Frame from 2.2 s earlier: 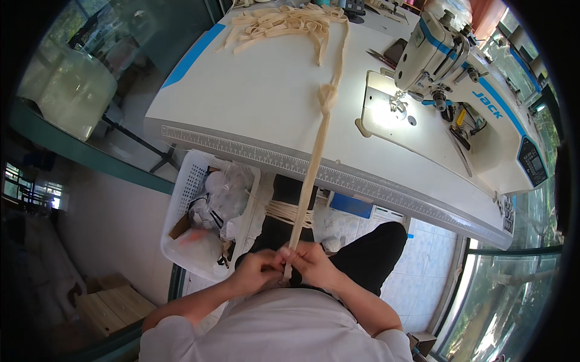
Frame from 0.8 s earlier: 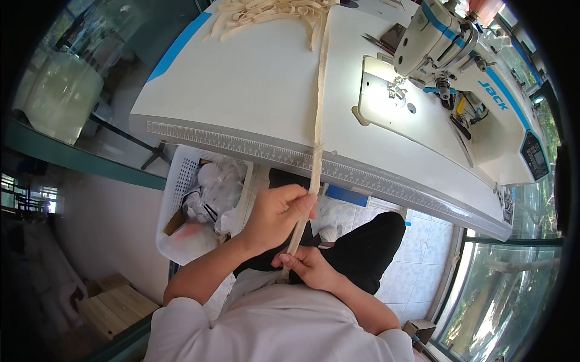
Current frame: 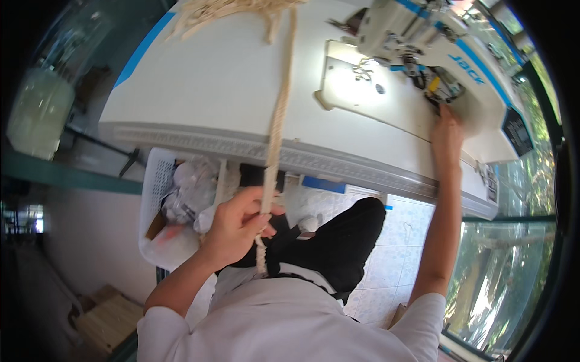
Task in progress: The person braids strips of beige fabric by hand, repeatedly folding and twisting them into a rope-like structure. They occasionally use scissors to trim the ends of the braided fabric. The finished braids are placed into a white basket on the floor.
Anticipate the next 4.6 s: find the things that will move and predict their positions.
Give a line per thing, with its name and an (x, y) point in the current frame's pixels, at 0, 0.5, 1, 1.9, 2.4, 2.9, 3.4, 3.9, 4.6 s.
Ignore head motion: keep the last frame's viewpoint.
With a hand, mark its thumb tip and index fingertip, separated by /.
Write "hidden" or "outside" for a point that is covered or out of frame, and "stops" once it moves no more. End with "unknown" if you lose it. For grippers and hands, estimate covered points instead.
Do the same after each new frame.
beige fabric strip: (267, 201) (271, 205) (274, 194) (272, 199) (277, 210) (277, 210) (265, 212) (260, 197) (273, 191)
red-handled thread snips: (343, 27) (343, 27) (343, 27) (335, 98) (321, 175) (297, 170) (262, 78) (284, 56) (284, 56)
thin metal loop turner wire: (266, 213) (267, 220) (270, 211) (266, 214) (273, 219) (274, 219) (263, 221) (260, 197) (273, 191)
left hand: (266, 217)/(274, 196) (268, 217)/(275, 187) (270, 218)/(277, 189) (267, 213)/(273, 189) (271, 219)/(282, 194) (272, 220)/(281, 193) (267, 216)/(273, 205) (251, 184)/(257, 177) (267, 176)/(254, 135)
right hand: (441, 118)/(442, 107) (433, 98)/(431, 88) (438, 98)/(438, 90) (417, 62)/(420, 56) (332, 184)/(330, 162) (331, 171)/(319, 159) (268, 86)/(276, 72) (280, 260)/(280, 251) (301, 251)/(310, 271)

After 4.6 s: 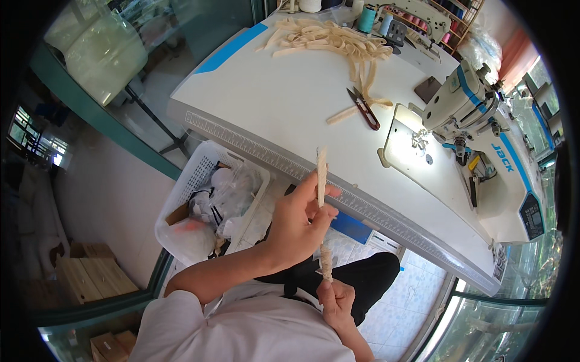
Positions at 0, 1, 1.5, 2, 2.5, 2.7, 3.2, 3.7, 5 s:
beige fabric strip: (323, 222) (336, 229) (340, 229) (340, 230) (335, 232) (333, 232) (336, 239) (336, 244) (337, 247)
thin metal loop turner wire: (323, 222) (336, 229) (339, 229) (340, 230) (334, 232) (333, 232) (336, 239) (336, 244) (337, 247)
left hand: (327, 208)/(327, 170) (336, 168)/(340, 168) (338, 165)/(348, 171) (344, 174)/(354, 171) (337, 170)/(349, 169) (333, 161)/(341, 161) (328, 176)/(329, 182) (319, 187)/(315, 190) (312, 196)/(314, 201)
right hand: (324, 281)/(324, 302) (333, 301)/(332, 319) (324, 293)/(322, 312) (324, 292)/(321, 312) (321, 292)/(319, 313) (327, 295)/(325, 316) (349, 304)/(349, 326) (358, 306)/(363, 327) (371, 307)/(376, 327)

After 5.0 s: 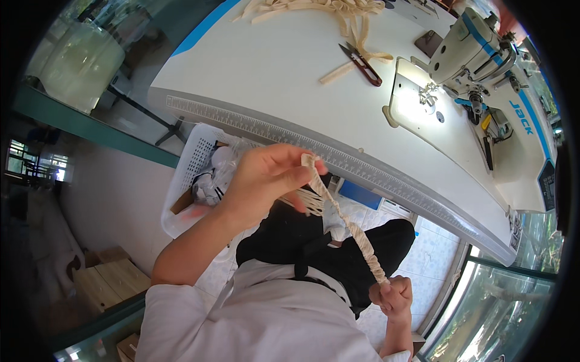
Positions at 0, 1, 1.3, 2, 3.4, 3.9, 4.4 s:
beige fabric strip: (346, 223) (313, 228) (323, 227) (318, 238) (259, 192) (407, 262) (443, 278)
thin metal loop turner wire: (346, 223) (318, 234) (327, 232) (323, 243) (363, 257) (406, 263) (471, 249)
left hand: (310, 168)/(314, 174) (263, 158)/(268, 163) (275, 166)/(284, 175) (291, 194)/(296, 192) (195, 157)/(199, 158) (364, 203)/(371, 203) (373, 250)/(376, 247)
right hand: (387, 285)/(394, 304) (345, 277)/(349, 300) (353, 276)/(357, 299) (358, 282)/(364, 305) (428, 284)/(435, 300) (460, 296)/(462, 314) (465, 303)/(450, 321)

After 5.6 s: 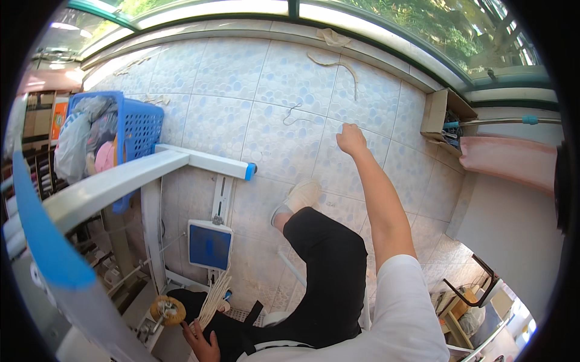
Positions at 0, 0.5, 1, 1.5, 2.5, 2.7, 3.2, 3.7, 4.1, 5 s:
beige fabric strip: (340, 63) (339, 64) (325, 103) (296, 177) outside outside outside outside outside outside
left hand: (212, 335)/(195, 322) (209, 326)/(197, 315) (212, 325)/(198, 312) (208, 344)/(193, 337) outside outside outside outside outside outside
right hand: (340, 135)/(345, 131) (353, 96)/(360, 96) (330, 146)/(332, 146) (363, 236)/(357, 228) outside outside unknown

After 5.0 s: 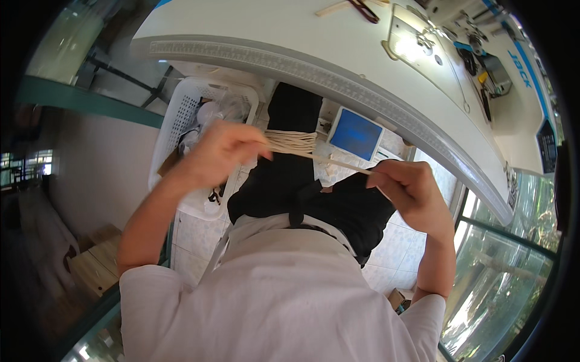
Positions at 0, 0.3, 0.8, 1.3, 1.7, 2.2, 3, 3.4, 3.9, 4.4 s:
beige fabric strip: (319, 158) (254, 135) (285, 144) (285, 144) hidden hidden hidden hidden hidden hidden
beige fabric strip: (335, 7) (335, 7) (335, 7) outside (347, 13) (343, 18) (338, 59) (308, 85) (312, 117) (294, 147)
red-handled thread snips: (363, 10) (363, 10) outside (414, 52) stops
thin metal loop turner wire: (453, 72) (453, 72) (453, 72) (453, 72) (475, 87) (394, 148) (330, 134) (296, 157) (304, 165) (290, 163)
left hand: (261, 148)/(262, 154) (184, 125)/(182, 124) (327, 11)/(318, 11) outside (358, 45)/(370, 49) (366, 53)/(382, 54) (331, 148)/(335, 145) (286, 210)/(292, 204) (286, 159)/(300, 169) (277, 188)/(278, 186)
right hand: (378, 181)/(375, 183) (340, 166)/(333, 152) (373, 14)/(376, 8) (436, 72)/(443, 73) (474, 108)/(476, 115) (417, 219)/(420, 202) (325, 179)/(319, 174) (296, 138)/(282, 147) (287, 206)/(280, 209) (288, 153)/(277, 170)

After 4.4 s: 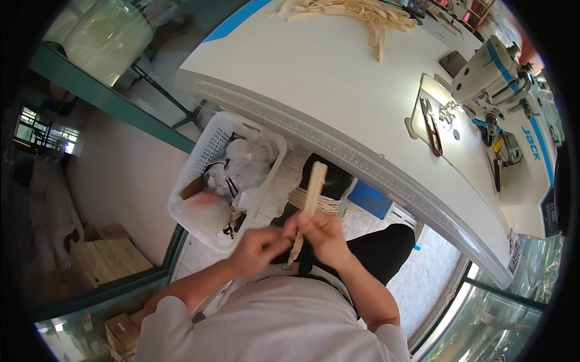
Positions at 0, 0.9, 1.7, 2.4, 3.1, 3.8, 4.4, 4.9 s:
beige fabric strip: (310, 206) (303, 206) (293, 206) (293, 186) (288, 191) (292, 187) (294, 190) (300, 186)
thin metal loop turner wire: (304, 222) (300, 221) (292, 212) (289, 187) (287, 192) (290, 188) (291, 190) (297, 186)
left hand: (289, 241)/(290, 239) (296, 221)/(294, 223) (296, 172)/(302, 185) (262, 128)/(274, 134) (271, 130)/(285, 131) (274, 121)/(289, 109) (285, 128)/(293, 109) (270, 123)/(273, 111)
right hand: (303, 214)/(292, 226) (305, 223)/(297, 219) (298, 201)/(285, 210) (316, 243)/(320, 241) (312, 251)/(314, 275) (316, 252)/(313, 284) (314, 253)/(311, 283) (350, 251)/(337, 273)

